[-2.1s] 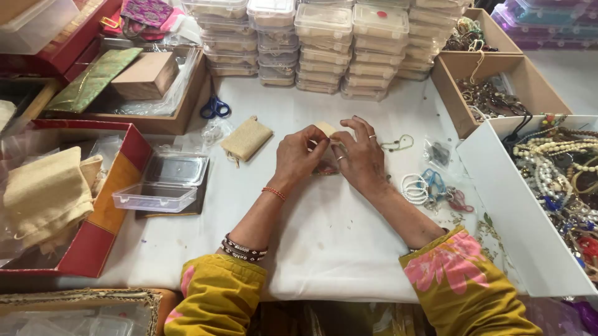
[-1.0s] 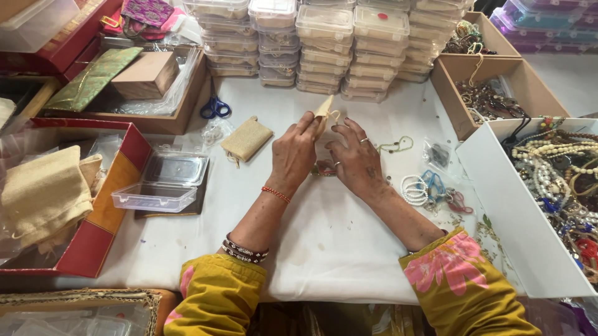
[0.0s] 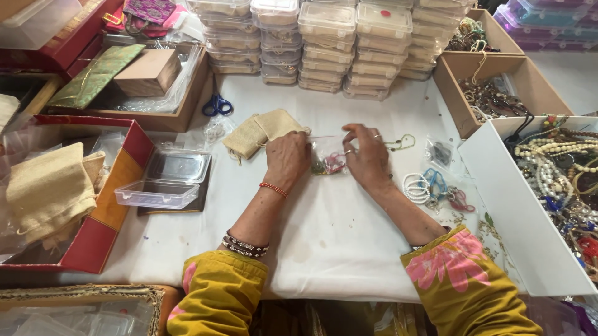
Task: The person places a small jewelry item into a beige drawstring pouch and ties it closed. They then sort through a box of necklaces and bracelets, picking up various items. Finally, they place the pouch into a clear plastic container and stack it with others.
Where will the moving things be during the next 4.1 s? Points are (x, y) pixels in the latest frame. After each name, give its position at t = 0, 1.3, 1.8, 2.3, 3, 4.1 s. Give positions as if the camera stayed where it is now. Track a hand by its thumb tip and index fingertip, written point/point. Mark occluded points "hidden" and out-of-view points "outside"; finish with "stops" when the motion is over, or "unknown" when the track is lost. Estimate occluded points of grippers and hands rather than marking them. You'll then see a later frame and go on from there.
beige drawstring pouch: (279, 125) (279, 125) (279, 125) (279, 125) (276, 120) (307, 133)
small clear bag of green jewelry: (323, 157) (327, 143) (336, 142) (329, 150) (337, 133) (339, 148)
left hand: (306, 144)/(299, 146) (323, 133)/(319, 127) (329, 145)/(331, 138) (316, 144)/(321, 144) (290, 129)/(282, 123) (323, 149)/(318, 150)
right hand: (347, 146)/(345, 129) (340, 142)/(340, 131) (346, 139)/(346, 132) (352, 153)/(339, 143) (347, 133)/(345, 127) (338, 144)/(335, 139)

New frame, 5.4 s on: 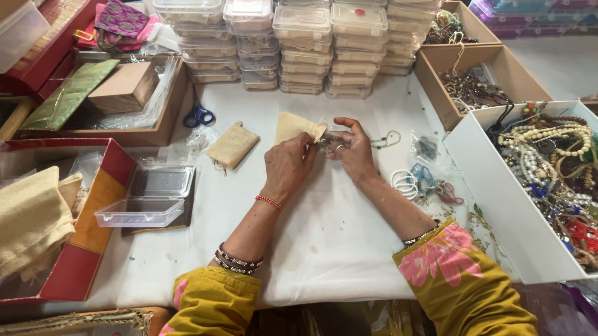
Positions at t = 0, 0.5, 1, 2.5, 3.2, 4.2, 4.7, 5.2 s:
beige drawstring pouch: (297, 129) (295, 136) (298, 135) (332, 139) (317, 133) (317, 139) (312, 142) (315, 138)
small clear bag of green jewelry: (330, 142) (331, 140) (332, 143) (343, 136) hidden hidden hidden hidden
left hand: (314, 146)/(310, 144) (317, 149)/(314, 147) (320, 151)/(317, 151) (328, 154)/(319, 144) (304, 130)/(301, 124) (309, 135)/(310, 130) (299, 130)/(299, 130) (299, 129)/(306, 127)
right hand: (331, 143)/(334, 120) (328, 156)/(325, 118) (327, 150)/(332, 113) (348, 129)/(346, 119) (339, 128)/(340, 122) (326, 145)/(326, 130) (330, 135)/(336, 117) (329, 135)/(338, 114)

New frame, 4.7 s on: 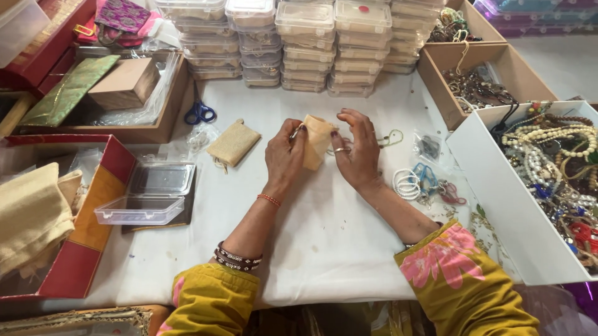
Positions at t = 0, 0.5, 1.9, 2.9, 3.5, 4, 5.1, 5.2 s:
beige drawstring pouch: (316, 140) (319, 136) (325, 141) (300, 131) (323, 139) (320, 139) (323, 143) (326, 143)
left hand: (303, 128)/(303, 128) (303, 126)/(311, 125) (321, 136)/(324, 135) (284, 115)/(290, 129) (315, 144)/(317, 124) (315, 143)/(316, 132) (315, 133)/(317, 142) (319, 137)/(316, 148)
right hand: (335, 133)/(341, 115) (334, 133)/(343, 112) (343, 132)/(343, 128) (332, 135)/(342, 112) (337, 134)/(338, 127) (330, 138)/(330, 129) (334, 131)/(337, 124) (338, 128)/(346, 120)

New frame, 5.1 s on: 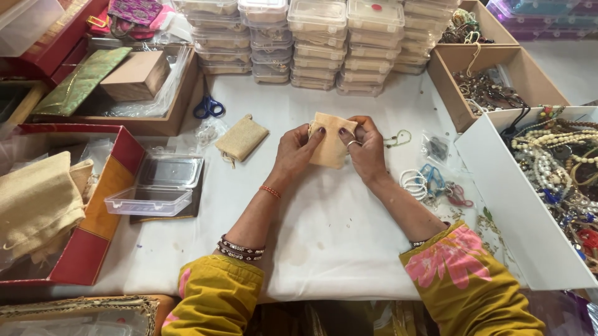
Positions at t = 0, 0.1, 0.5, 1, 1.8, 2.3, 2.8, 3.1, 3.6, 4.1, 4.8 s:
beige drawstring pouch: (331, 141) (333, 141) (335, 141) (328, 139) (320, 139) (250, 121) (250, 124) (260, 131) stops
small clear bag of pink jewelry: hidden hidden hidden hidden hidden hidden (355, 139) (356, 137) (315, 134) (291, 130) (255, 124)
thin green bead string: (397, 139) (397, 139) (397, 139) (397, 139) (397, 139) (397, 139) (397, 139) (397, 139) (397, 139) (372, 141) (346, 146)
left hand: (323, 131)/(325, 139) (327, 135)/(324, 145) (323, 141)/(327, 117) (323, 142)/(323, 117) (318, 136)/(316, 128) (260, 129)/(260, 128) (284, 127)/(280, 110) (310, 142)/(314, 127) (314, 127)/(323, 134) (278, 134)/(265, 124) (338, 153)/(341, 158)
right hand: (342, 129)/(345, 122) (346, 127)/(355, 119) (351, 126)/(352, 115) (334, 140)/(335, 119) (330, 139)/(333, 130) (348, 134)/(347, 130) (358, 139)/(362, 131) (353, 145)/(354, 139) (326, 148)/(327, 131) (350, 147)/(356, 140) (361, 117)/(364, 118)

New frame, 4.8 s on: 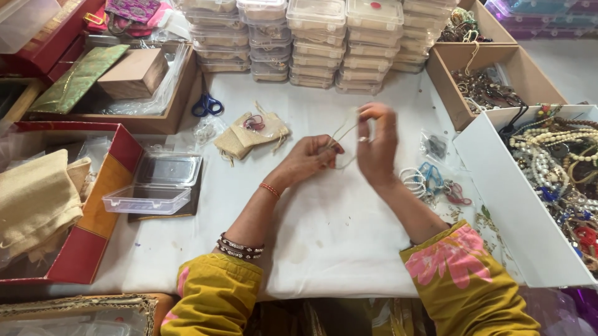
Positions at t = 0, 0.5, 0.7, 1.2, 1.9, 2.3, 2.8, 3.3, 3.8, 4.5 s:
thin green bead string: (347, 145) (357, 112) (333, 136) (328, 151) (335, 141) (346, 124) (343, 123) (333, 152) (326, 136) (352, 137)
left hand: (337, 151)/(341, 157) (317, 128)/(319, 130) (314, 123)/(321, 124) (328, 129)/(336, 127) (317, 121)/(327, 121) (339, 150)/(341, 149) (311, 125)/(317, 128) (332, 137)/(343, 149) (318, 129)/(329, 131) (330, 133)/(338, 131)
right hand: (361, 116)/(364, 117) (408, 97)/(407, 101) (354, 118)/(358, 119) (336, 135)/(337, 123) (339, 130)/(332, 127) (361, 113)/(356, 109) (370, 110)/(367, 104) (339, 139)/(337, 131) (322, 156)/(328, 123) (347, 131)/(344, 123)

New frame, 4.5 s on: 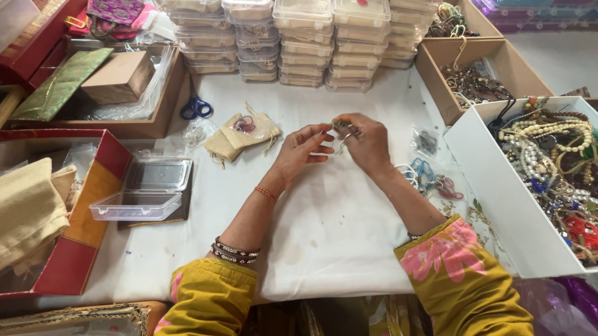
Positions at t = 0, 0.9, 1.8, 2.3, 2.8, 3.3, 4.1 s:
bunch of cream bead necklaces: (539, 137) (539, 137) (522, 133) (573, 139) (586, 116) outside (574, 231)
left hand: (321, 130)/(330, 128) (324, 163)/(323, 151) stops
right hand: (339, 128)/(336, 119) (342, 142)/(344, 128) (504, 148)/(522, 114) (597, 114)/outside outside outside (560, 183)/(579, 180)

